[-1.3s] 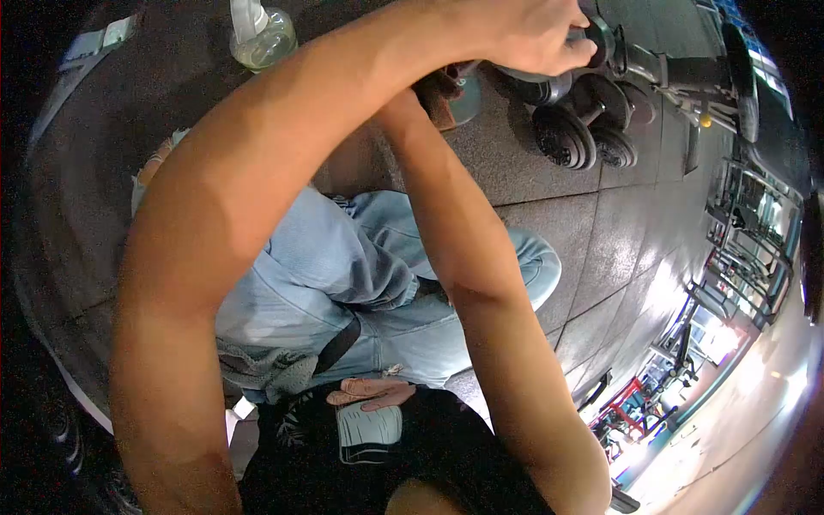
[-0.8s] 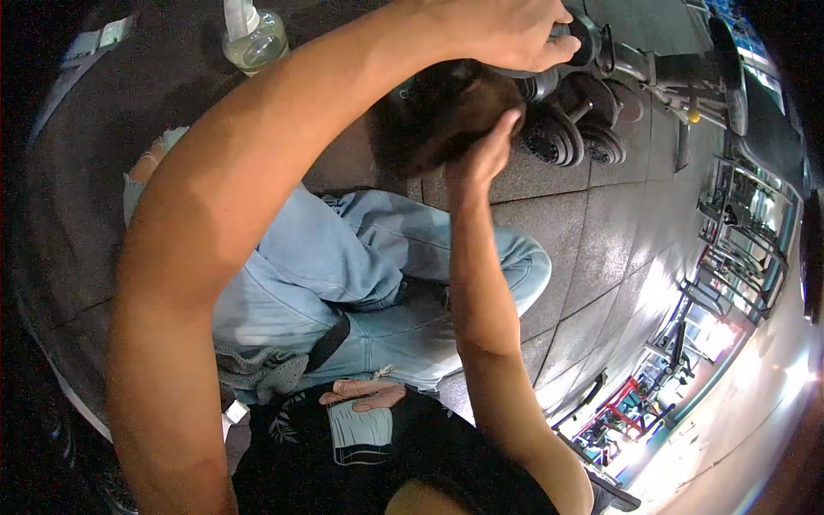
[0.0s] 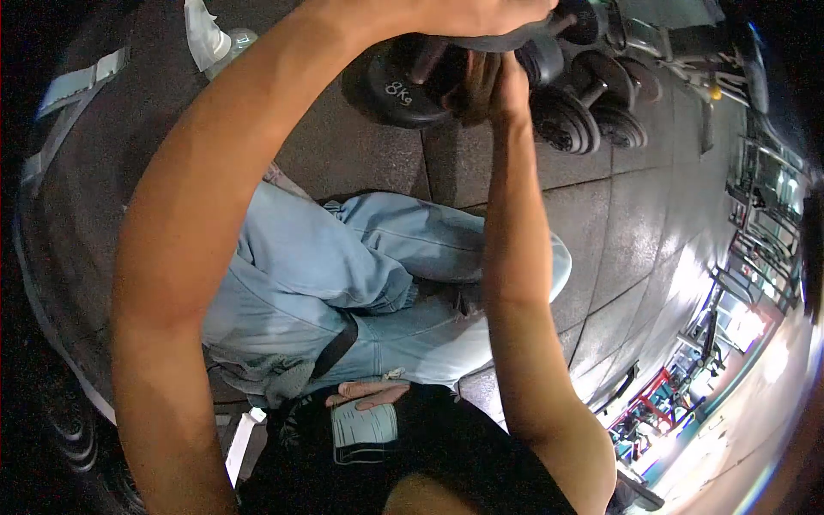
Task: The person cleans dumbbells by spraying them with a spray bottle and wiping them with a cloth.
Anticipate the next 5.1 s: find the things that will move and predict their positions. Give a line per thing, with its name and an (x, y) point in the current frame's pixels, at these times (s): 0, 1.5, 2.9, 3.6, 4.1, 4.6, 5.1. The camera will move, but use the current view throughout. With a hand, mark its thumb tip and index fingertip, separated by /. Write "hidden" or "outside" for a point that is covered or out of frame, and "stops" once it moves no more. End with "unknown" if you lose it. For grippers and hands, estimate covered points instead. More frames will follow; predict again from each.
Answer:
black 8 kg dumbbell: (427, 62) (429, 76) (462, 110) (485, 110) (434, 35) outside outside
brown cloth: (476, 85) (466, 84) (505, 56) (533, 195) (531, 175) stops
left hand: outside (557, 19)/outside (328, 41)/(418, 63) (484, 104)/(570, 51) (468, 11)/outside outside outside
right hand: (497, 34)/(470, 35) (451, 43)/(453, 38) outside (563, 135)/(572, 142) (445, 102)/(454, 66) (396, 74)/(431, 19) (412, 54)/(451, 3)

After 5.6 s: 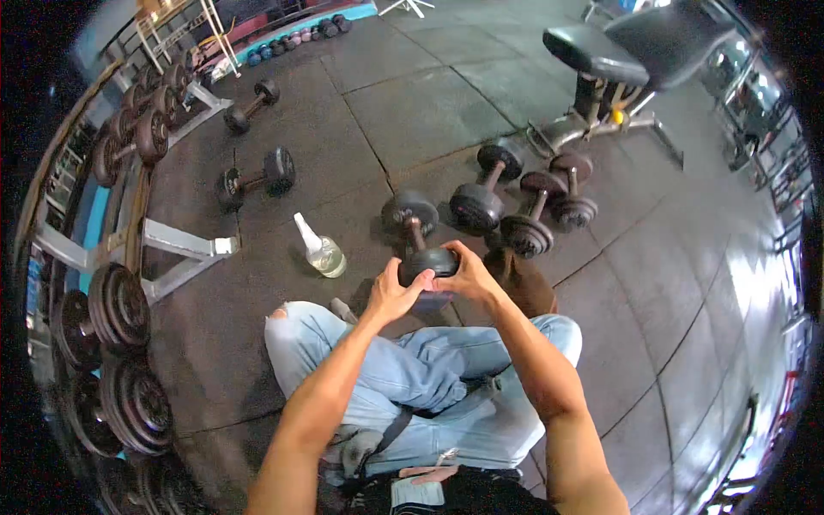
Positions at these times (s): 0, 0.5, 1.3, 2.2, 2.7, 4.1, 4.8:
black 8 kg dumbbell: (417, 238) (404, 220) (415, 214) stops
brown cloth: (521, 281) (519, 284) (516, 289) (537, 260) (536, 262) (431, 194) (445, 199)
clear spray bottle with white nozzle: (321, 251) (321, 251) (334, 228) (392, 272) (404, 276) (308, 229) (299, 237)
left hand: (428, 274)/(399, 260) (343, 220)/(342, 225) (339, 218)/(325, 200) (400, 233)/(397, 227) (418, 240)/(412, 234) (324, 221)/(308, 220) (341, 212)/(393, 208)
right hand: (425, 285)/(440, 248) (390, 184)/(428, 168) (494, 288)/(515, 265) (570, 257)/(570, 251) (572, 255)/(570, 250) (395, 165)/(413, 144) (429, 204)/(458, 181)

